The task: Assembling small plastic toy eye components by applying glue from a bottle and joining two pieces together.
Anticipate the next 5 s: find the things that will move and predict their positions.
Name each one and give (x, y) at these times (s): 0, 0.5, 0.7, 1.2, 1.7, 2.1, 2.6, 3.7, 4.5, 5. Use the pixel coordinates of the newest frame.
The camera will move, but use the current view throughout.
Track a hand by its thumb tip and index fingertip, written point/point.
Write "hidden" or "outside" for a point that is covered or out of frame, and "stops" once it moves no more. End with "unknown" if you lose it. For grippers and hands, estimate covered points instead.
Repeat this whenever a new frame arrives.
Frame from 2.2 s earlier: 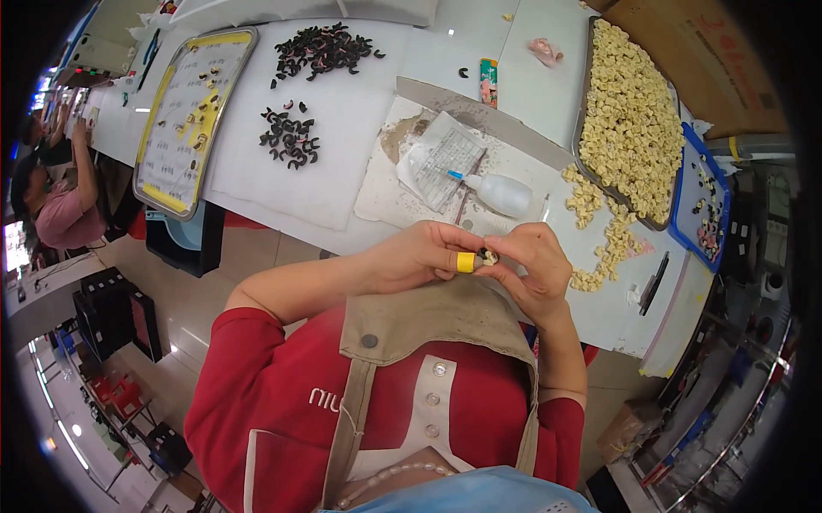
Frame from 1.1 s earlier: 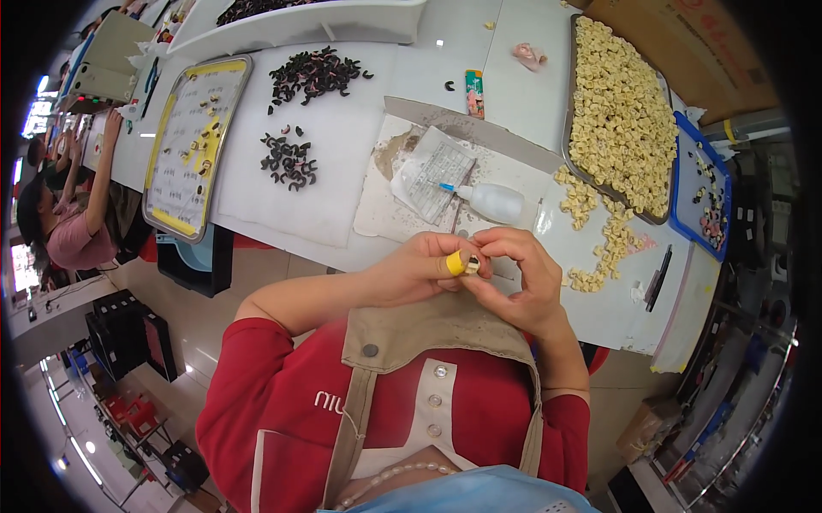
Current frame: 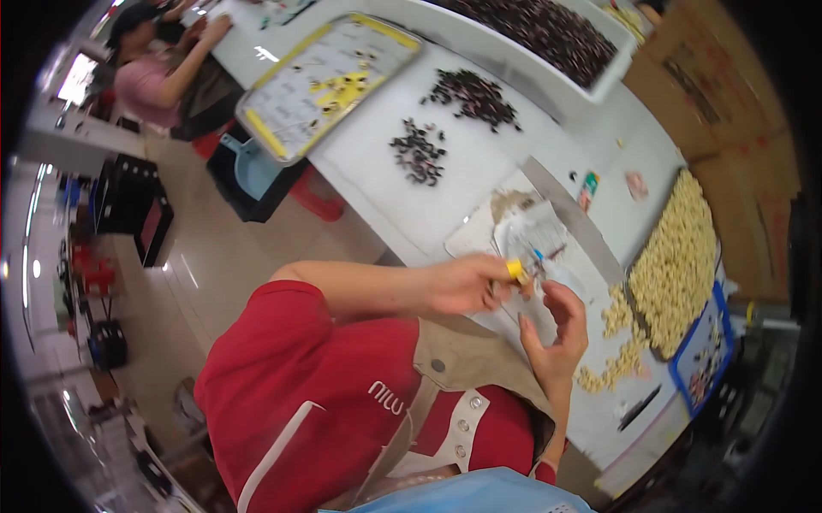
glue bottle with blue nozzle: (552, 282) (552, 282) (552, 282) (552, 282) (558, 278) (573, 311) (582, 345) (574, 356) (545, 297) (550, 287)
black curved plastic piece: hidden hidden hidden hidden (477, 215) (519, 277) (527, 291) (524, 297) (524, 282) (535, 306)
left hand: (518, 269)/(529, 279) (316, 117)/(311, 106) (406, 122)/(418, 112) (434, 126)/(452, 120) (468, 223)/(482, 218) (511, 286)/(526, 273) (518, 299)/(533, 286) (512, 305)/(531, 291) (510, 290)/(530, 280) (525, 312)/(541, 305)
right hand: (533, 317)/(555, 292) (564, 342)/(573, 333) (558, 338)/(560, 332) (557, 346)/(560, 340) (563, 289)/(576, 273) (562, 320)/(579, 311) (579, 349)/(593, 346) (567, 356)/(585, 354) (554, 298)/(561, 293) (600, 324)/(604, 306)

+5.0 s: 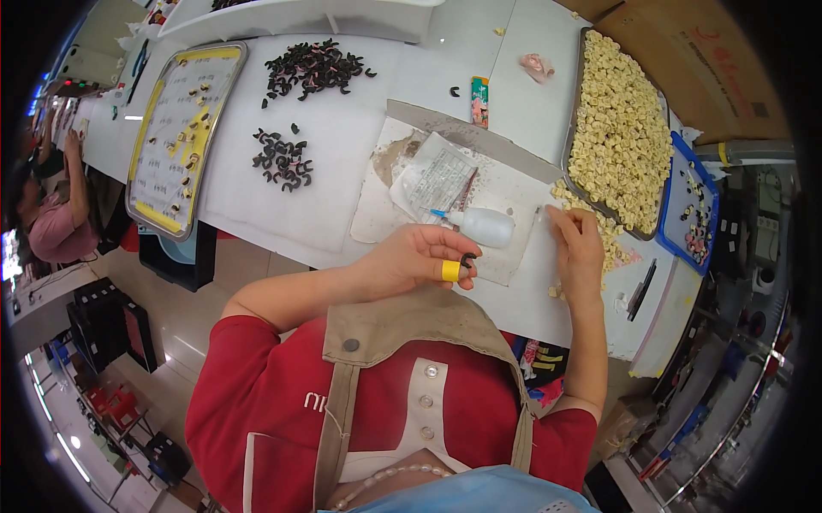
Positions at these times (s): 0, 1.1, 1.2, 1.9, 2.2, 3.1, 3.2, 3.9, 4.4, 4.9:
glue bottle with blue nozzle: (484, 226) (484, 226) (484, 226) (484, 226) (484, 226) (484, 226) (483, 229) (536, 288) (528, 293) (530, 299)
black curved plastic piece: (467, 259) (470, 283) (471, 280) (462, 245) (447, 236) hidden hidden hidden hidden hidden
cream plastic eye piece: hidden (473, 288) (473, 285) (463, 252) (447, 242) hidden hidden hidden hidden (412, 262)
black curved plastic piece: hidden hidden hidden hidden hidden (371, 157) (398, 195) (450, 249) stops
left hand: (458, 271)/(475, 254) (464, 285)/(481, 276) (467, 286)/(482, 278) (455, 245)/(479, 250) (436, 236)/(458, 235) (357, 168)/(374, 150) (383, 206)/(406, 186) (444, 263)/(455, 242) (442, 269)/(453, 244) (443, 272)/(454, 247)
right hand: (559, 233)/(555, 214) (471, 289)/(470, 271) (470, 287)/(471, 267) (475, 262)/(480, 244) (460, 261)/(470, 233) (498, 227)/(510, 205) (490, 238)/(504, 213) (533, 293)/(549, 279) (521, 292)/(543, 282) (525, 300)/(545, 288)

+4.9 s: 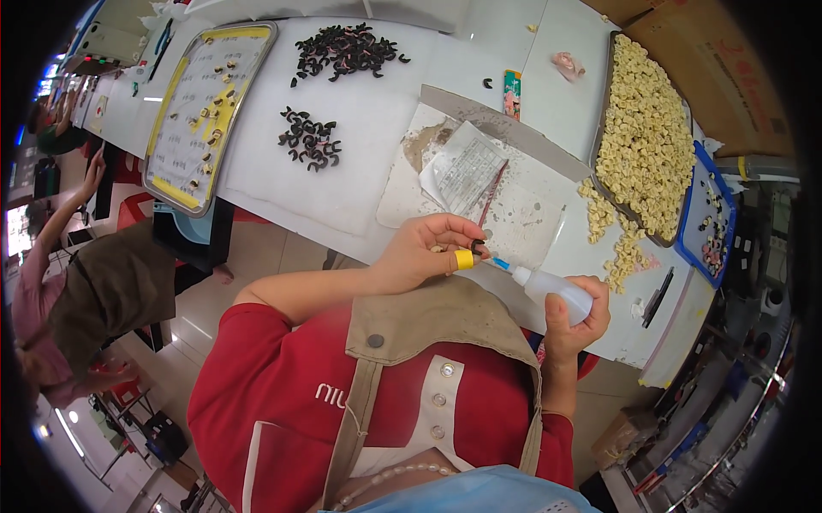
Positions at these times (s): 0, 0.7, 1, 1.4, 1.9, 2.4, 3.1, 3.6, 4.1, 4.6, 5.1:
glue bottle with blue nozzle: (556, 294) (565, 263) (512, 219) (516, 206) stops
black curved plastic piece: (478, 245) (472, 240) (466, 228) (487, 243) (505, 253) (512, 270) (509, 258) (508, 250) (492, 235) hidden hidden
cream plastic eye piece: hidden hidden hidden hidden (513, 263) (513, 276) (507, 265) (506, 256) (493, 242) hidden hidden
left hand: (470, 261)/(481, 237) (463, 254)/(473, 233) (456, 243)/(473, 224) (475, 251)/(496, 234) (492, 261)/(507, 248) (503, 271)/(514, 267) (501, 258)/(516, 263) (497, 257)/(516, 259) (481, 236)/(497, 246) (290, 93)/(288, 83) (333, 104)/(350, 86)
right hand: (550, 295)/(569, 285) (571, 261)/(581, 256) (526, 221)/(532, 213) (594, 243)/(601, 237) (515, 269)/(527, 255) (513, 280)/(525, 263) (508, 272)/(523, 256) (512, 264)/(522, 253) (498, 253)/(504, 235) (533, 246)/(544, 222) (538, 229)/(543, 213)

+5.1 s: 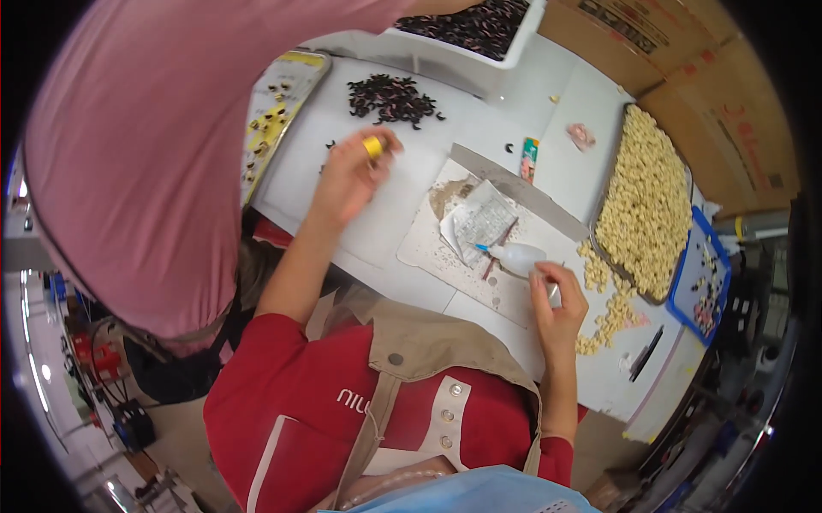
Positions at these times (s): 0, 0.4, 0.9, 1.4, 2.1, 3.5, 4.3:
glue bottle with blue nozzle: (520, 259) (517, 273) (557, 330) (551, 329) (552, 337) (520, 272) (520, 272)
cream plastic eye piece: hidden hidden (464, 286) (464, 288) (465, 286) (482, 291) (482, 301)
black curved plastic piece: hidden (478, 276) (489, 286) (489, 290) (491, 291) (504, 296) (501, 320)
cream plastic eye piece: hidden hidden hidden hidden hidden (533, 311) (506, 324)
left hand: (375, 146)/(391, 133) (471, 286)/(488, 273) (483, 299)/(498, 281) (484, 302)/(500, 284) (482, 303)/(500, 284) (494, 307)/(510, 293) (497, 326)/(505, 320)
right hand: (538, 280)/(544, 266) (518, 286)/(530, 268) (550, 331)/(567, 323) (539, 330)/(560, 323) (538, 339)/(559, 332) (528, 314)/(540, 305) (495, 332)/(514, 311)

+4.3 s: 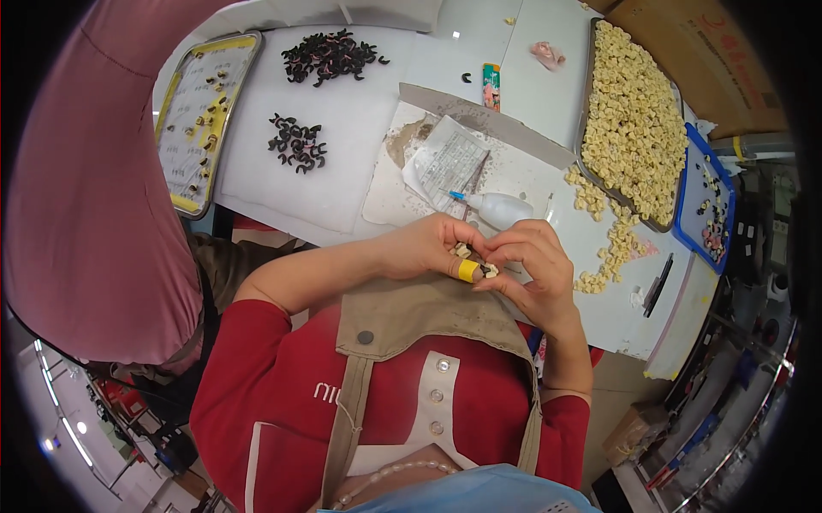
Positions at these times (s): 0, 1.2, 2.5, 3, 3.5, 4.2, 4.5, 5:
glue bottle with blue nozzle: (502, 210) (502, 210) (502, 210) (502, 210) (502, 210) (502, 210) (502, 210) (526, 230)
black curved plastic piece: (485, 268) (486, 236) hidden hidden hidden hidden hidden hidden
cream plastic eye piece: (492, 272) (485, 242) hidden hidden hidden hidden hidden hidden
black curved plastic piece: hidden hidden hidden hidden (362, 121) (408, 167) (430, 191) (469, 236)
left hand: (482, 275)/(492, 267) (474, 237)/(492, 242) (329, 121)/(334, 117) (336, 123)/(344, 114) (354, 132)/(367, 115) (232, 93)/(229, 84) (292, 104)/(289, 89) (463, 247)/(475, 230)
right hand: (481, 283)/(498, 256) (493, 251)/(502, 237) (508, 245)/(510, 240) (516, 234)/(520, 230) (516, 232)/(522, 227) (524, 228)/(527, 225) (530, 220)/(538, 208) (517, 240)/(532, 224)

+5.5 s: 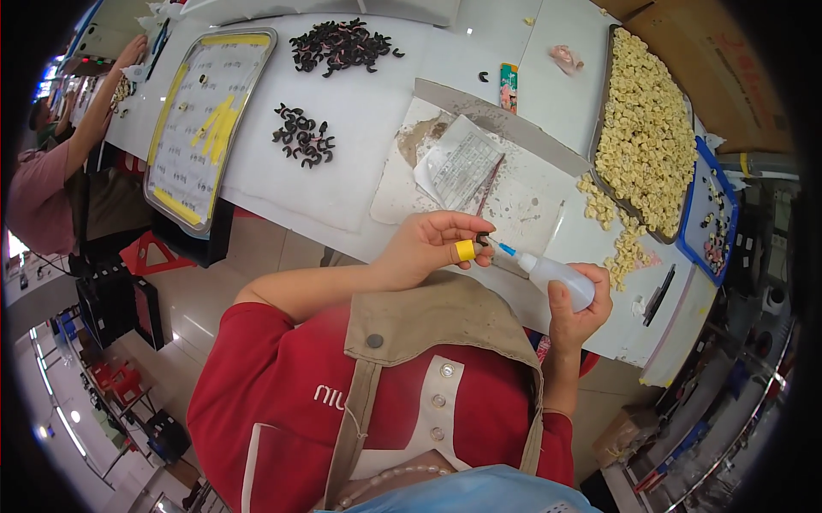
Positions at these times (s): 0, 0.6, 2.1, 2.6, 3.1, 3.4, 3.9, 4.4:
glue bottle with blue nozzle: (560, 281) (559, 285) (521, 204) stops
black curved plastic piece: (483, 239) (483, 240) (479, 222) (498, 243) (493, 238) (499, 247) (500, 246) (490, 282)
cream plastic eye piece: hidden hidden hidden (537, 249) (506, 255) (504, 256) (506, 251) (495, 285)
left hand: (476, 251)/(490, 230) (475, 253)/(490, 233) (459, 234)/(491, 221) (487, 251)/(505, 237) (481, 241)/(501, 234) (490, 247)/(511, 240) (489, 246)/(512, 244) (482, 287)/(498, 276)
right hand: (551, 283)/(571, 272) (549, 286)/(570, 277) (570, 232)/(577, 225) (540, 257)/(544, 244) (506, 260)/(514, 245) (501, 262)/(515, 243) (510, 257)/(517, 239) (478, 295)/(492, 275)

